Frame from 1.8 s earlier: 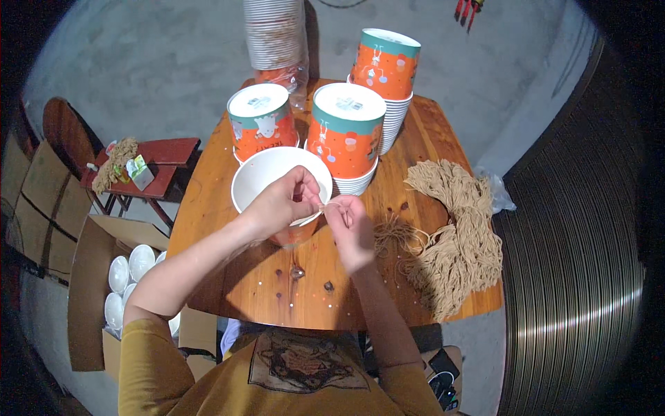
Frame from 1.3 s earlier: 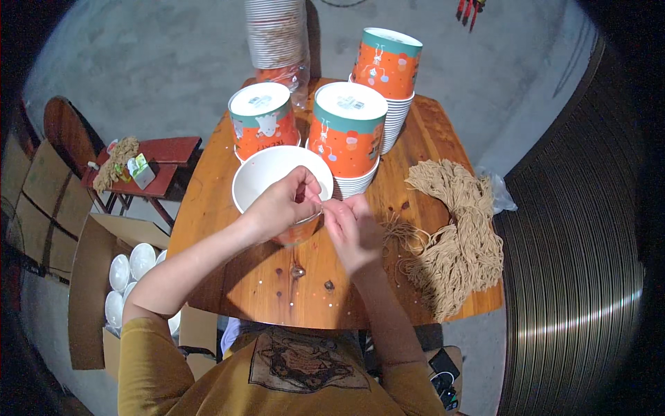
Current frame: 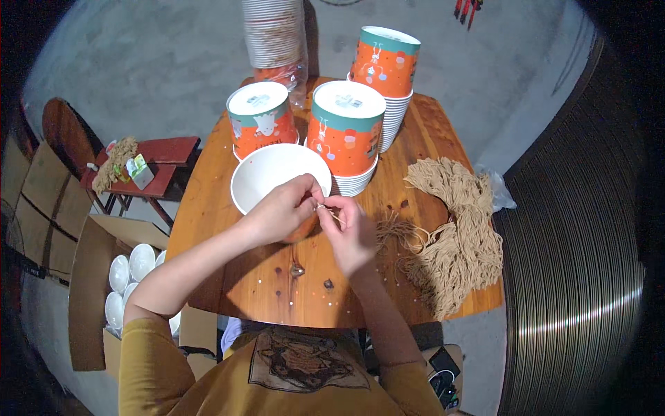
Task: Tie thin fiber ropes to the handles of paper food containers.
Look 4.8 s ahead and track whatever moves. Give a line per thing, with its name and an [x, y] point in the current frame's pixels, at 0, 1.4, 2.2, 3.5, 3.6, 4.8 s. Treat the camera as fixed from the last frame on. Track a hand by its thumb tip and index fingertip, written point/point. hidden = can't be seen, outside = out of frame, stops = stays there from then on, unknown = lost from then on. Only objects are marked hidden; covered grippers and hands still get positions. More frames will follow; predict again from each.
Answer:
orange paper bucket with white inside: [281, 188] [292, 199] [299, 208] [284, 201] [281, 201] [275, 198]
thin tan fiber rope: [324, 210] [287, 214] [287, 220] [329, 199] [329, 198] [306, 217]
left hand: [313, 202]/[314, 200] [286, 231]/[278, 226] [268, 258]/[277, 255] [307, 239]/[304, 226] [304, 241]/[301, 228] [301, 244]/[299, 233]
right hand: [319, 210]/[328, 201] [291, 211]/[293, 212] [296, 211]/[297, 211] [379, 174]/[373, 166] [377, 174]/[372, 167] [314, 246]/[315, 240]

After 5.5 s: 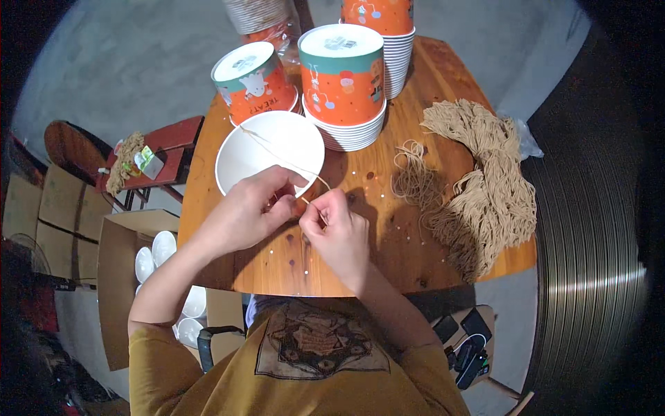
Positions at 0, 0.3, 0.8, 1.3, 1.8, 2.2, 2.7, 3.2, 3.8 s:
thin tan fiber rope: [294, 166] [294, 167] [304, 171] [298, 169] [313, 177] [308, 157] [308, 161] [314, 155] [324, 172]
left hand: [290, 202]/[292, 189] [290, 201]/[294, 187] [295, 189]/[297, 192] [292, 150]/[294, 158] [301, 171]/[318, 166] [299, 169]/[314, 159] [316, 168]/[320, 168] [320, 170]/[321, 177] [321, 162]/[321, 170]
right hand: [307, 210]/[322, 206] [307, 207]/[320, 204] [303, 202]/[316, 201] [323, 190]/[326, 178] [322, 166]/[317, 158] [299, 181]/[303, 164] [311, 161]/[309, 159] [321, 150]/[319, 141] [332, 181]/[334, 171]

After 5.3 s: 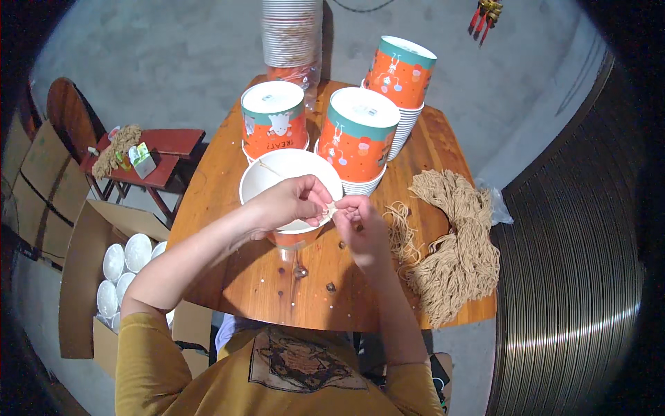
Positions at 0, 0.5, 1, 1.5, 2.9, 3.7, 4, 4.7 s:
left hand: [321, 212]/[327, 204] [311, 210]/[327, 200] [318, 211]/[319, 207] [322, 211]/[318, 211] [324, 212]/[324, 200] [326, 216]/[326, 203] [322, 217]/[322, 204] [316, 216]/[313, 215]

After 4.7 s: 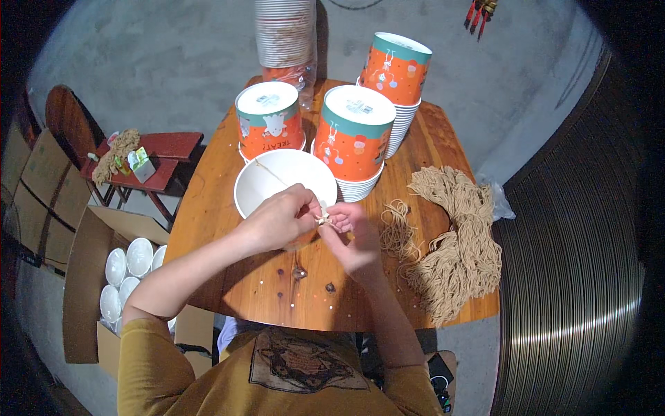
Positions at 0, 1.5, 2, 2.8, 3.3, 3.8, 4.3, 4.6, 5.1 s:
orange paper bucket with white inside: [286, 194] [283, 203] [272, 206] [277, 205] [256, 217] [247, 90] [270, 100] [274, 120] [274, 120]
thin tan fiber rope: [321, 216] [299, 202] [296, 187] [303, 182] [274, 208] hidden hidden hidden hidden
left hand: [312, 217]/[310, 216] [283, 244]/[280, 237] [279, 229]/[267, 233] [274, 257]/[272, 246] [229, 202]/[235, 197] [251, 409]/[289, 398] outside outside outside
right hand: [326, 223]/[331, 215] [325, 215]/[324, 211] [287, 217]/[290, 214] [294, 207]/[300, 207] [314, 236]/[314, 223] [292, 119]/[287, 128] [302, 134]/[296, 143] [292, 172]/[295, 165] [363, 131]/[369, 121]

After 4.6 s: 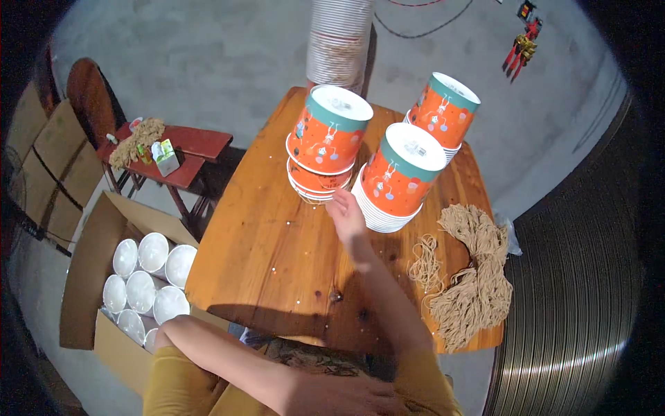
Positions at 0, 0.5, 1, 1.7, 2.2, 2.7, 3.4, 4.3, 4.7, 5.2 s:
orange paper bucket with white inside: [402, 171] [392, 169] [407, 147] [361, 236] [337, 236] [348, 239] [345, 241] [345, 241] [345, 241] [338, 237]
thin tan fiber rope: hidden hidden hidden hidden [436, 256] [469, 235] [456, 249] [394, 298] [378, 300] [385, 271]
left hand: outside outside [362, 218]/[363, 201] [351, 285]/[361, 268] [327, 296]/[347, 279] [364, 284]/[382, 261] [452, 253]/[446, 250] [376, 316]/[373, 322] [358, 318]/[369, 308] [369, 277]/[361, 257]
right hand: [330, 196]/[331, 189] [409, 168]/[415, 160] [439, 133]/[445, 129] [442, 257]/[443, 261] [442, 255]/[444, 260] [490, 208]/[484, 212] [467, 228]/[463, 234] [418, 268]/[417, 267] [372, 306]/[366, 300] [404, 273]/[398, 273]

